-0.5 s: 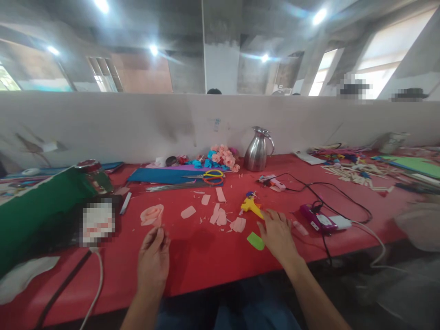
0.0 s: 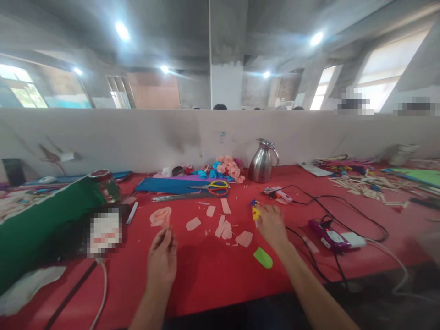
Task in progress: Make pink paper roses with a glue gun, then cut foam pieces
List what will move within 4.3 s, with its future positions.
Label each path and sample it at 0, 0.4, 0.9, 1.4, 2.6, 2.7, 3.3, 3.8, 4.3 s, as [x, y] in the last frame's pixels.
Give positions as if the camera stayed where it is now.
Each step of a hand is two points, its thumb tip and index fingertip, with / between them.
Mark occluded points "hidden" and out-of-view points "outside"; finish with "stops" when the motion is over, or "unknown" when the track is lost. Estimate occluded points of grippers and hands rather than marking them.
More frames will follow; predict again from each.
pink paper rose: [160, 217] [153, 212] [172, 208] [174, 205] [181, 217] [180, 218] [176, 216] stops
left hand: [172, 231]/[168, 231] [168, 222]/[163, 224] [180, 224]/[177, 223] [185, 223]/[183, 218] [190, 227]/[188, 223] [190, 227]/[189, 224] [193, 227]/[189, 222] stops
right hand: [262, 216]/[257, 209] [211, 217]/[210, 216] [209, 218]/[206, 213] [199, 220]/[198, 224] [197, 228]/[194, 229] [197, 227]/[193, 228] [198, 226]/[198, 232] stops

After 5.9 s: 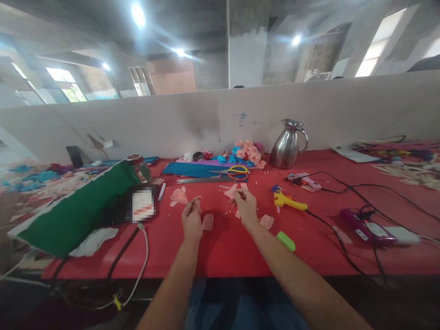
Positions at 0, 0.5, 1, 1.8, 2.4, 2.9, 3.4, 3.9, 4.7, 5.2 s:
pink paper rose: [179, 196] [176, 198] [189, 196] [175, 201] [174, 201] [171, 201] [214, 202] [223, 203] stops
yellow glue gun: [286, 201] [286, 201] [286, 201] [286, 201] [286, 201] [286, 201] [286, 201] [282, 204] [247, 230] [248, 227]
pink paper petal: [208, 222] [211, 212] [212, 209] [197, 203] [204, 210] [222, 226] [224, 233] [222, 234] [216, 235] [213, 233]
left hand: [200, 200]/[198, 198] [191, 199]/[196, 200] [213, 205]/[212, 206] [199, 201]/[197, 203] unknown
right hand: [235, 192]/[235, 193] [218, 212]/[218, 214] [220, 207]/[217, 208] [216, 216]/[215, 214] [218, 211]/[219, 208] [221, 212]/[217, 204] [297, 205]/[290, 193] [278, 216]/[277, 215] [244, 238]/[250, 243] [244, 236]/[249, 240]

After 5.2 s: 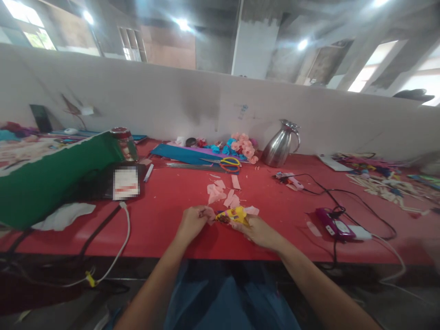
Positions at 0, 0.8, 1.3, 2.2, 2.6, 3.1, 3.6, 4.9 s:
pink paper rose: [215, 192] [207, 190] [215, 187] [207, 169] [198, 171] [191, 170] [196, 175] [194, 172]
yellow glue gun: [235, 215] [252, 205] [270, 203] stops
pink paper petal: [209, 214] [209, 214] [219, 210] [225, 172] [217, 165] [212, 168] [211, 169] [209, 170]
left hand: [207, 217]/[214, 220] [208, 215]/[212, 212] [217, 209]/[214, 204] [209, 179]/[210, 181] [203, 177]/[204, 176] [200, 177]/[199, 175] [201, 181]/[201, 180] [205, 178]/[203, 176]
right hand: [232, 223]/[235, 228] [250, 213]/[252, 209] [253, 201]/[252, 191] [229, 169]/[225, 173] [221, 163]/[220, 166] [217, 168]/[215, 172] [214, 169]/[213, 170] [211, 169]/[208, 175]

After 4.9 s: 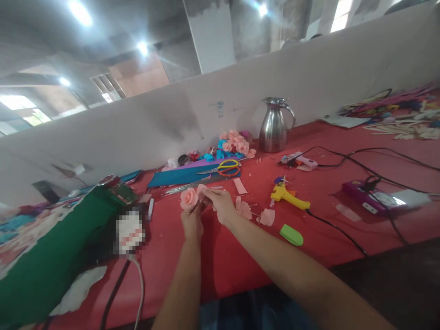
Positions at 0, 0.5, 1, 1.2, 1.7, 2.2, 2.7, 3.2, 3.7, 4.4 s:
right hand: [204, 190]/[203, 197] [201, 191]/[201, 197] [201, 191]/[199, 194] [203, 193]/[199, 192] [202, 199]/[200, 197] [199, 201]/[198, 200] [205, 192]/[201, 185] [198, 204]/[198, 201] [198, 207]/[198, 200] [201, 196]/[203, 194]

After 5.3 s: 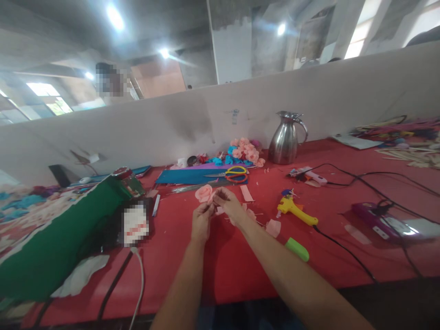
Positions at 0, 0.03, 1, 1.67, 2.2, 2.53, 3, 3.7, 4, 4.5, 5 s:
pink paper rose: [204, 193] [204, 194] [208, 196] [205, 199] [205, 199] [205, 198] [202, 190] [207, 191] [213, 190] [225, 194] [225, 194]
yellow glue gun: [293, 208] [293, 208] [293, 208] [293, 208] [293, 208] [293, 208] [284, 206] [296, 196] [270, 202] [251, 209] [249, 208]
left hand: [215, 205]/[216, 206] [215, 205]/[216, 206] [212, 209]/[213, 203] [210, 206]/[209, 203] [211, 206]/[210, 203] [209, 205]/[209, 201] [208, 203]/[209, 200] [211, 203]/[215, 201] [216, 204]/[218, 201] [224, 209]/[226, 205] [223, 209]/[226, 205]
right hand: [212, 195]/[215, 197] [212, 195]/[215, 198] [206, 208]/[206, 196] [219, 187]/[213, 185] [224, 182]/[214, 184] [235, 179]/[225, 183] [278, 203]/[273, 196] [298, 205]/[296, 201] [264, 210]/[266, 217] [245, 214]/[246, 219] [244, 213]/[248, 221]

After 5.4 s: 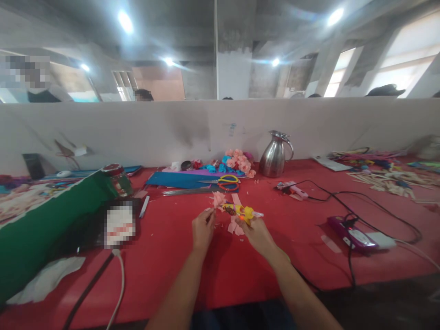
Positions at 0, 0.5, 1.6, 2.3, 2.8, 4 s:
pink paper rose: [219, 199] [219, 199] [230, 203] [231, 203] [232, 203] [234, 206]
yellow glue gun: [242, 213] [242, 214] [242, 213] [241, 213] [242, 214] [268, 216]
right hand: [236, 217]/[238, 226] [236, 217]/[237, 226] [236, 219]/[236, 216] [236, 219]/[237, 217] [237, 220]/[237, 217] [272, 212]/[267, 201]

